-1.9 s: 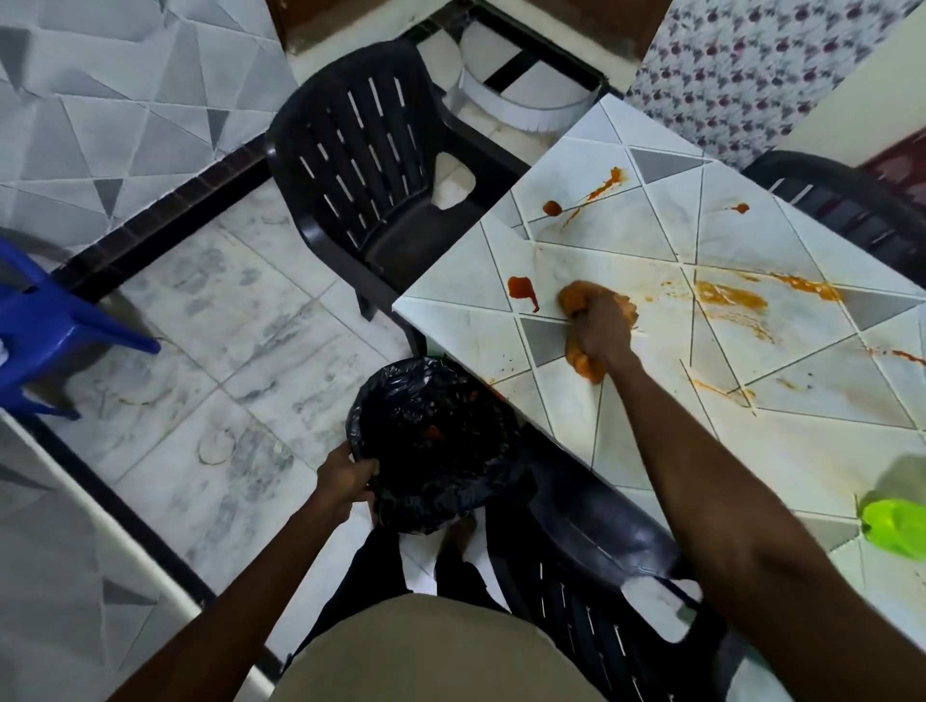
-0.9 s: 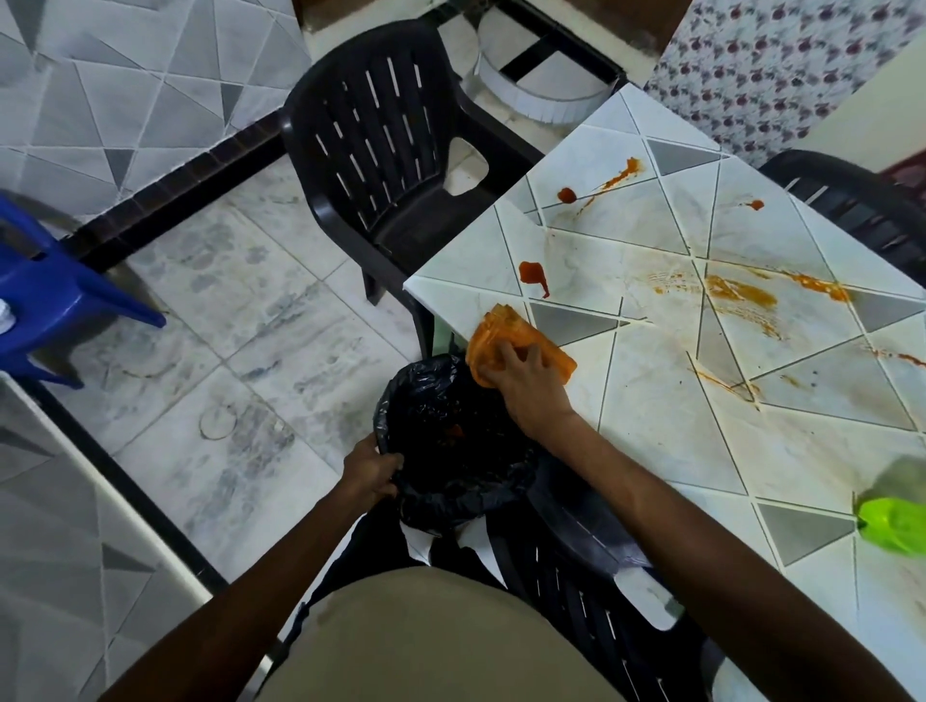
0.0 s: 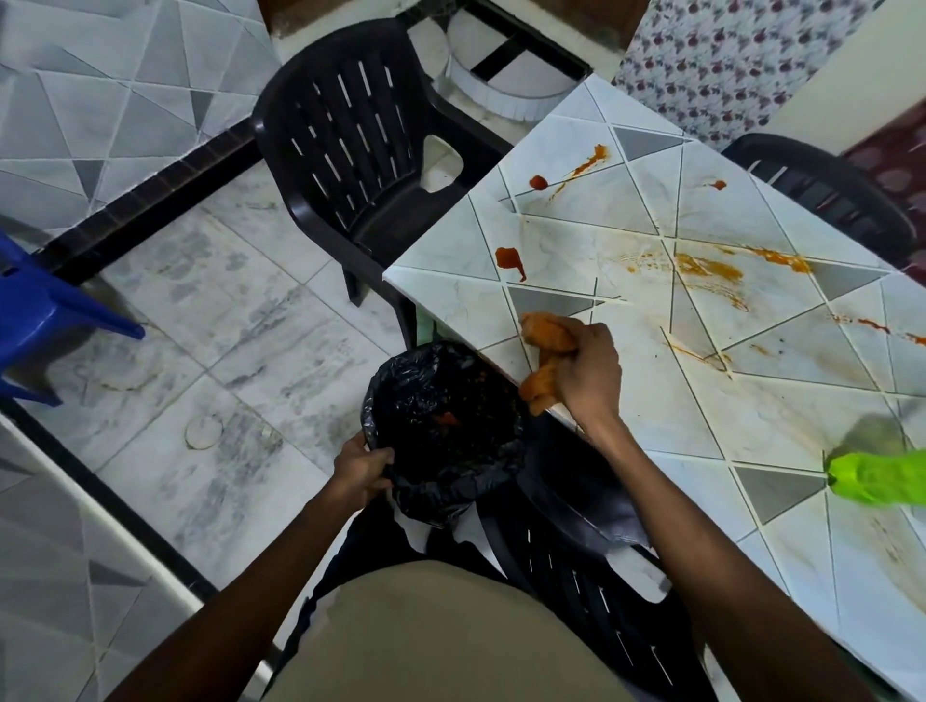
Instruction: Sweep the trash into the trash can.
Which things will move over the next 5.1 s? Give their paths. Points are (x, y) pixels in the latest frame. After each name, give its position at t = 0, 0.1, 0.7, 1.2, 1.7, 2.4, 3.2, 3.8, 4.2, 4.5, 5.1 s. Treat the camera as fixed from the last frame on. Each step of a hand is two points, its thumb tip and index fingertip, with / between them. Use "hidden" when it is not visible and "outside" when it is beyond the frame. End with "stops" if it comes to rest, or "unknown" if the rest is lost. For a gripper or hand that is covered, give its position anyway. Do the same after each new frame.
black lined trash can: (444, 427) (442, 426) (427, 419) (419, 420) (419, 407) (387, 384) (406, 404) (382, 399) (296, 380) (197, 320) (81, 197)
orange cloth: (548, 356) (552, 370) (524, 361) (460, 354) (521, 362) (438, 324) (469, 340) (422, 344) (296, 319) (207, 261) (80, 136)
left hand: (390, 462)/(389, 433) (388, 464)/(389, 435) (379, 452)/(378, 422) (370, 439)/(367, 408) (358, 438)/(353, 409) (333, 412)/(332, 386) (362, 437)/(356, 411) (340, 430)/(335, 404) (250, 399)/(241, 384) (149, 339)/(138, 329) (36, 210)/(28, 206)
right hand: (570, 356)/(554, 322) (572, 370)/(567, 340) (500, 396)/(513, 350) (477, 374)/(460, 336) (531, 370)/(532, 335) (456, 341)/(449, 299) (462, 376)/(446, 340) (435, 354)/(418, 333) (324, 311)/(301, 292) (217, 256)/(218, 245) (71, 110)/(90, 133)

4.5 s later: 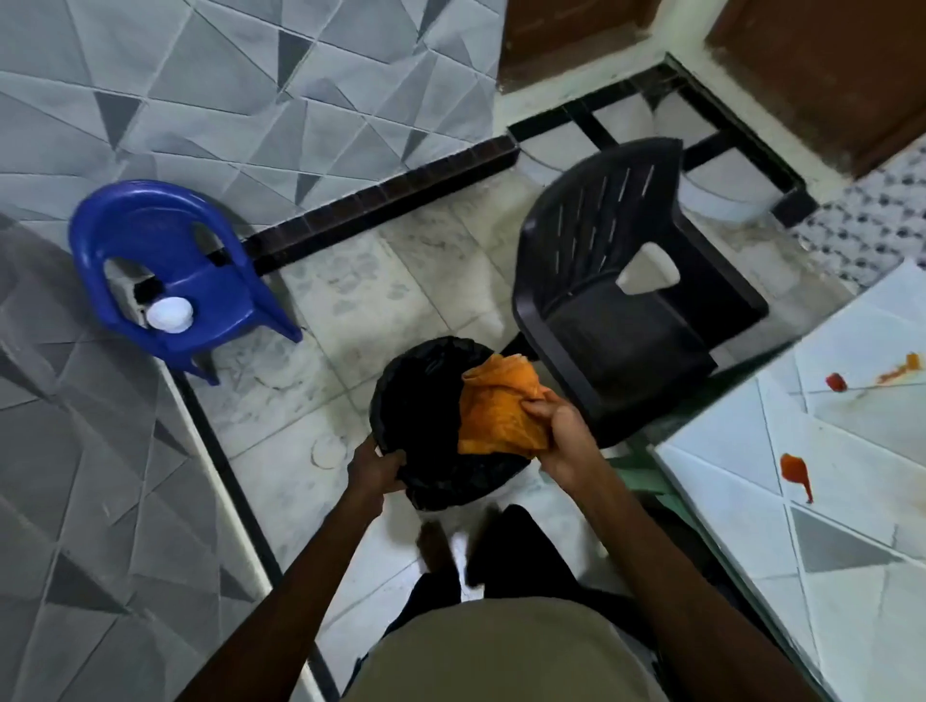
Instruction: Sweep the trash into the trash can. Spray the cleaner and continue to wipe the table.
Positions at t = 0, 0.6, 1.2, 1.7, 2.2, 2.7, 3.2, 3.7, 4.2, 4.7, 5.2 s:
black lined trash can: (434, 423) (341, 250) (319, 246) (311, 263) (295, 235) (299, 240) (299, 240) hidden hidden hidden hidden
orange cloth: (502, 407) (388, 232) (348, 251) (331, 242) (328, 221) (361, 143) (515, 284) (702, 526) outside outside outside
left hand: (410, 453)/(391, 428) (315, 267)/(304, 256) (301, 262)/(293, 261) (297, 278)/(290, 284) (289, 243)/(288, 247) (324, 115)/(336, 129) (494, 224)/(498, 235) (714, 494)/(733, 469) outside outside outside
right hand: (519, 410)/(513, 388) (384, 192)/(385, 208) (340, 223)/(350, 237) (314, 206)/(336, 235) (318, 192)/(327, 207) (347, 92)/(357, 124) (531, 256)/(527, 269) (747, 542)/(750, 551) outside outside outside

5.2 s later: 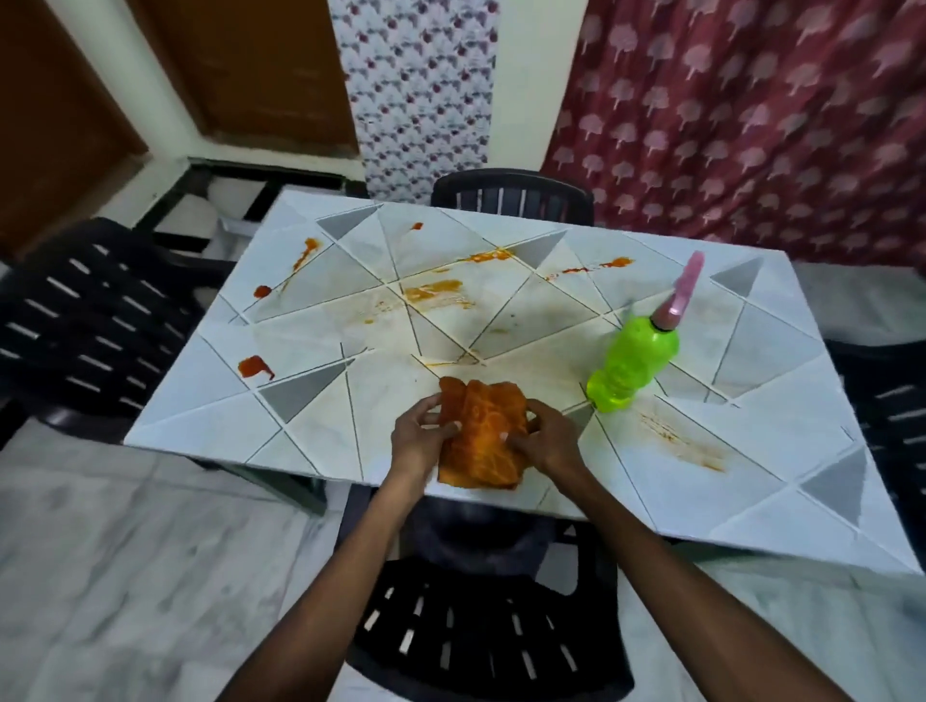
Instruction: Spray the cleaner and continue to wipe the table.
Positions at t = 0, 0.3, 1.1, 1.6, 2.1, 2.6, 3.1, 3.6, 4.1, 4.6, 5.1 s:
orange cloth: (482, 433) (437, 401) stops
green spray bottle with pink nozzle: (642, 350) (642, 350) (642, 350) (633, 352) (709, 341) (813, 373) (789, 347) (671, 350) (674, 397) (800, 436) (904, 494)
left hand: (462, 421)/(447, 394) (421, 397)/(413, 377) (601, 452)/(574, 432) (613, 473)/(584, 432) (609, 396)/(587, 384) (728, 327)/(696, 298) (700, 335)/(683, 298) (616, 322)/(565, 304) (595, 350)/(548, 334) (701, 360)/(652, 340) (749, 393)/(700, 361)
right hand: (494, 434)/(509, 409) (445, 395)/(462, 381) (677, 416)/(696, 395) (646, 326)/(672, 277) (745, 248)/(742, 234) (826, 285)/(827, 272) (816, 260)/(808, 257) (663, 255)/(646, 241) (638, 304)/(618, 302) (794, 334)/(787, 314) (903, 395)/(894, 374)

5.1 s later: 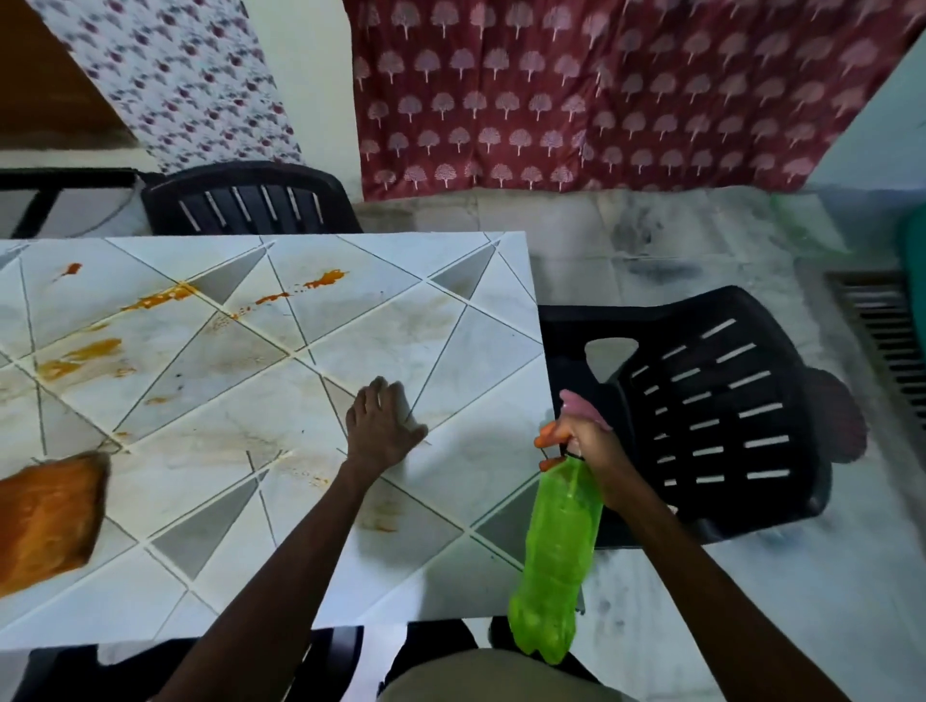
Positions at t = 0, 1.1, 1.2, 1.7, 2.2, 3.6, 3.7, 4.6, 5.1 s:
green spray bottle with pink nozzle: (561, 536) (324, 629) (332, 639) (440, 678) outside (693, 701) (669, 679) (110, 351) outside
left hand: (429, 434)/(396, 395) (208, 557)/(155, 530) (204, 567)/(143, 543) (238, 618)/(160, 582) (337, 635)/(268, 575) (422, 583)/(440, 501) (420, 581)/(443, 497) (131, 416)/(97, 401) (121, 411)/(71, 397)
right hand: (553, 427)/(553, 399) (227, 556)/(225, 558) (218, 575)/(211, 557) (328, 615)/(295, 603) (465, 664)/(428, 650) (632, 580)/(609, 525) (617, 567)/(591, 508) (16, 295)/outside outside

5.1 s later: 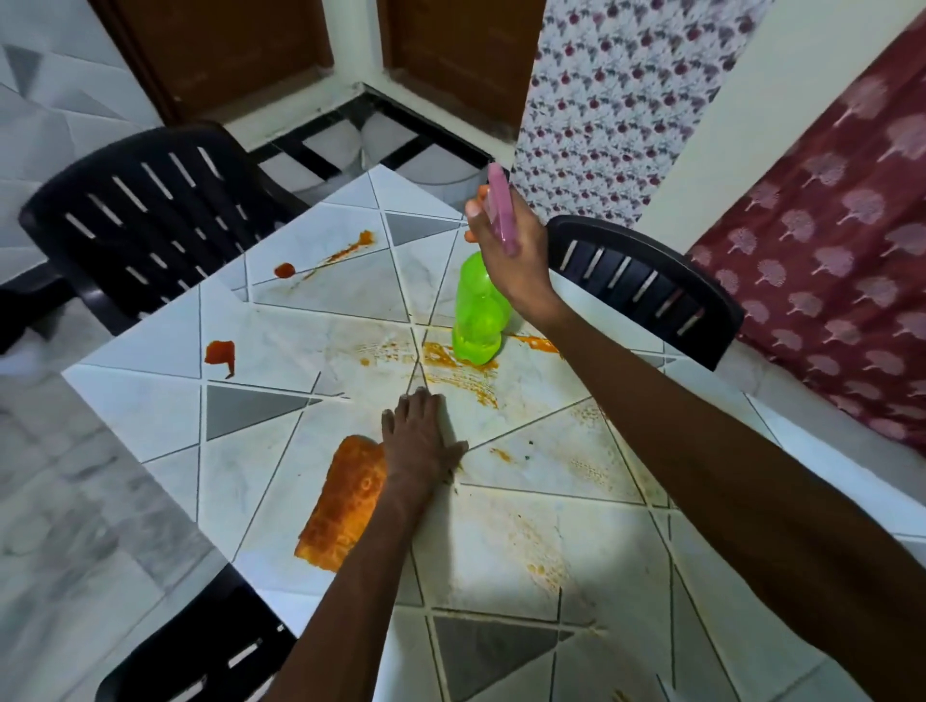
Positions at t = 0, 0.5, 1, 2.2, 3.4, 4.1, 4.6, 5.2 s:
orange cloth: (347, 502) (347, 502) (376, 506) outside outside outside outside outside
left hand: (467, 443)/(436, 396) (433, 431)/(415, 406) (357, 496)/(320, 491) outside outside (887, 676)/(915, 670) outside outside/(844, 677)
right hand: (468, 205)/(477, 198) (477, 310)/(538, 261) (394, 490)/(423, 497) outside outside outside outside outside

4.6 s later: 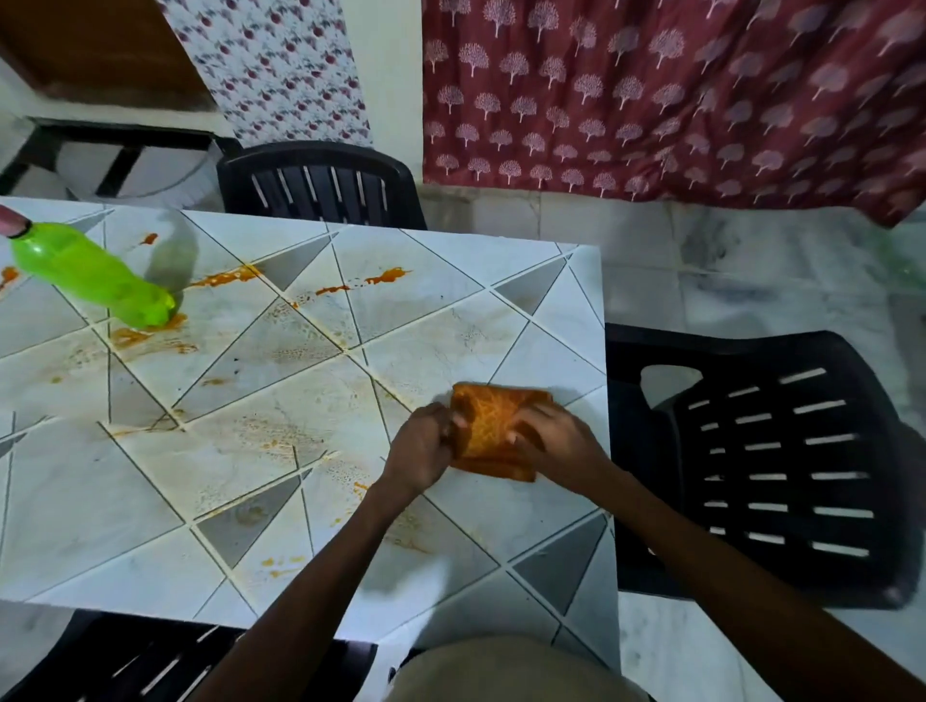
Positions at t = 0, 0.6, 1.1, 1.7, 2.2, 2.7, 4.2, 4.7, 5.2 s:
orange cloth: (495, 428) (517, 409) (567, 299) (567, 253) (575, 330) (561, 364) (477, 259) (462, 274) (430, 317)
left hand: (445, 449)/(463, 428) (489, 390)/(475, 379) (543, 282)/(529, 258) (512, 303)/(501, 267) (509, 304)/(500, 271) (500, 298)/(498, 268) (390, 323)/(389, 298) (357, 330)/(350, 304) (339, 341)/(326, 304)
right hand: (510, 434)/(513, 428) (532, 410)/(550, 398) (598, 285)/(620, 273) (541, 257)/(560, 231) (566, 334)/(577, 302) (538, 375)/(546, 336) (448, 263)/(471, 242) (436, 284)/(455, 257) (412, 332)/(418, 299)

